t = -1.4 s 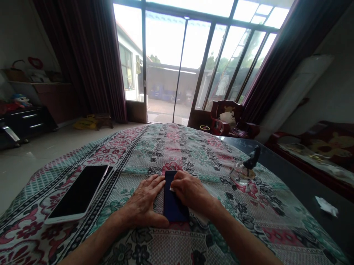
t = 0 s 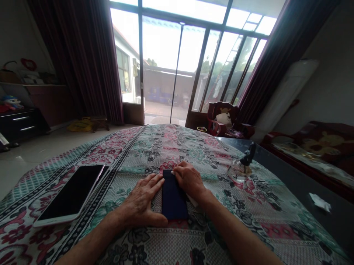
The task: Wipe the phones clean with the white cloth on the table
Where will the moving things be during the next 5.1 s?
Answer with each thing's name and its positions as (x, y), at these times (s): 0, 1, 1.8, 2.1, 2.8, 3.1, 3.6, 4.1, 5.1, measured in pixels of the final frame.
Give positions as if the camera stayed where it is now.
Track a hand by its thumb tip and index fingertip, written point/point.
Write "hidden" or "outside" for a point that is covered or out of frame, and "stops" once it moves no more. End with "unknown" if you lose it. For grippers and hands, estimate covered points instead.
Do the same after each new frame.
white cloth: (191, 197) (196, 193) (208, 206) (207, 203) (184, 192) (209, 207) (185, 192) (215, 220) (224, 239)
right hand: (173, 171)/(173, 176) (175, 174)/(173, 177) (186, 186)/(181, 189) (185, 182)/(181, 185) (187, 193)/(183, 195) (186, 184)/(182, 186) (189, 193)/(186, 195) (191, 196)/(187, 198) (193, 211)/(190, 218)

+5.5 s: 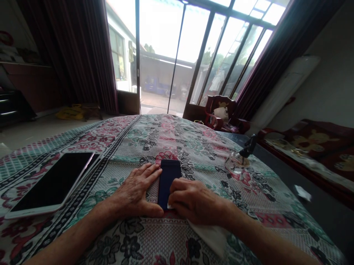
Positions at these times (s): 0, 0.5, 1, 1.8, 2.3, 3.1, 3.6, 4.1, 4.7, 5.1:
white cloth: (209, 234) (218, 226) (212, 229) (197, 225) (197, 215) (154, 218) (146, 200) (133, 196) (162, 182) (162, 186)
left hand: (160, 213)/(162, 170) (161, 214)/(162, 170) (161, 214)/(162, 170) (159, 216)/(162, 171) (155, 219)/(162, 169) (154, 189)/(162, 166) (157, 184)/(161, 177) (148, 175)/(152, 171) (162, 185)/(168, 185) (164, 187)/(165, 194)
right hand: (173, 204)/(172, 210) (181, 199)/(182, 206) (173, 204)/(173, 211) (169, 194)/(165, 200) (174, 180)/(171, 182) (190, 173)/(185, 167) (175, 195)/(178, 168) (166, 207)/(172, 169) (175, 205)/(178, 170) (175, 205)/(177, 171)

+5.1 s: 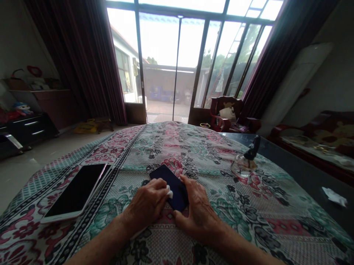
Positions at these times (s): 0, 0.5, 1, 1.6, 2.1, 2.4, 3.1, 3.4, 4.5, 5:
white cloth: (167, 193) (136, 201) (143, 198) (148, 188) (140, 182) (165, 168) (159, 166) (178, 177) (139, 194) (141, 186)
left hand: (169, 194)/(170, 200) (149, 174)/(150, 178) (161, 175)/(161, 179) (163, 165)/(164, 170) (171, 173)/(171, 179) (166, 167)/(165, 173) (161, 165)/(161, 171) (173, 172)/(173, 178) (155, 170)/(155, 176) (158, 168)/(156, 174)
right hand: (180, 211)/(180, 178) (178, 209)/(180, 177) (180, 206)/(180, 178) (181, 207)/(180, 178) (183, 206)/(184, 176) (182, 206)/(183, 175) (182, 206)/(185, 173) (182, 206)/(185, 174) (181, 205)/(184, 176) (182, 205)/(182, 176)

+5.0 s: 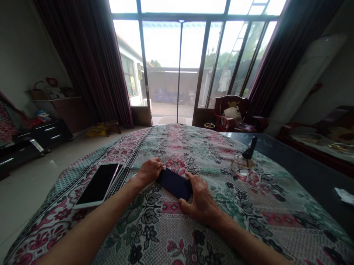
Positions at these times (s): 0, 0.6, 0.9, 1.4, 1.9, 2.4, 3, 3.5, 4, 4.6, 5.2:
white cloth: (149, 183) (140, 197) (140, 198) (153, 182) (153, 181) (153, 181) (139, 197) (152, 183) (151, 183) (154, 184) (174, 193)
left hand: (163, 167)/(162, 173) (154, 177)/(156, 180) (153, 179)/(155, 182) (152, 181)/(155, 183) (152, 181)/(155, 184) (153, 181)/(156, 184) (155, 177)/(157, 181) (151, 183)/(155, 185) (150, 184)/(154, 184) (152, 185)/(156, 187) (174, 195)/(176, 198)
right hand: (184, 199)/(184, 174) (185, 197)/(186, 174) (186, 197)/(186, 175) (187, 197)/(184, 177) (187, 196)/(185, 176) (187, 198)/(185, 176) (189, 197)/(187, 176) stops

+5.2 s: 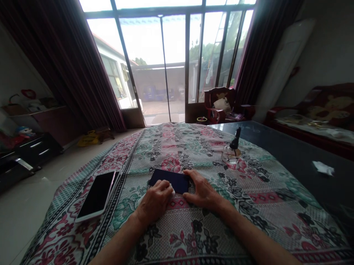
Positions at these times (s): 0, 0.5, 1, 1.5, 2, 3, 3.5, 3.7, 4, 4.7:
dark blue phone: (169, 182) (170, 181) (172, 181) (172, 182) (171, 182) (169, 184) (158, 188) stops
white cloth: (171, 190) (164, 186) (156, 180) (154, 179) (155, 177) (166, 175) (153, 191) (153, 195) (156, 197) (191, 204)
left hand: (171, 192)/(174, 195) (162, 186)/(165, 190) (155, 179)/(157, 185) (153, 178)/(155, 183) (154, 175)/(155, 180) (165, 175)/(165, 178) (168, 176)/(170, 180) (168, 177)/(169, 181) (172, 177)/(173, 181) (169, 185)/(176, 177)
right hand: (187, 193)/(183, 173) (187, 193)/(182, 173) (187, 193)/(182, 174) (187, 194)/(181, 175) (187, 194)/(182, 176) (186, 197)/(182, 176) (181, 196)/(176, 178) (182, 192)/(179, 187) (186, 182)/(181, 183) (186, 186)/(180, 180)

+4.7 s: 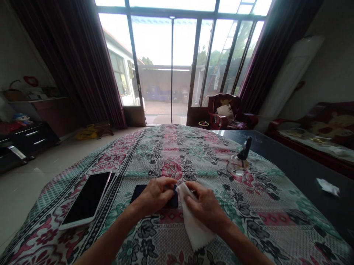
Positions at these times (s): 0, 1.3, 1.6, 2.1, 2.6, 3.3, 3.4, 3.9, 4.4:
white cloth: (194, 219) (204, 218) (203, 219) (204, 219) stops
left hand: (170, 194)/(178, 185) (169, 213)/(173, 186) stops
right hand: (189, 197)/(182, 189) (181, 191)/(179, 193) (182, 191)/(178, 194) (182, 193)/(180, 196) (181, 193)/(180, 197) stops

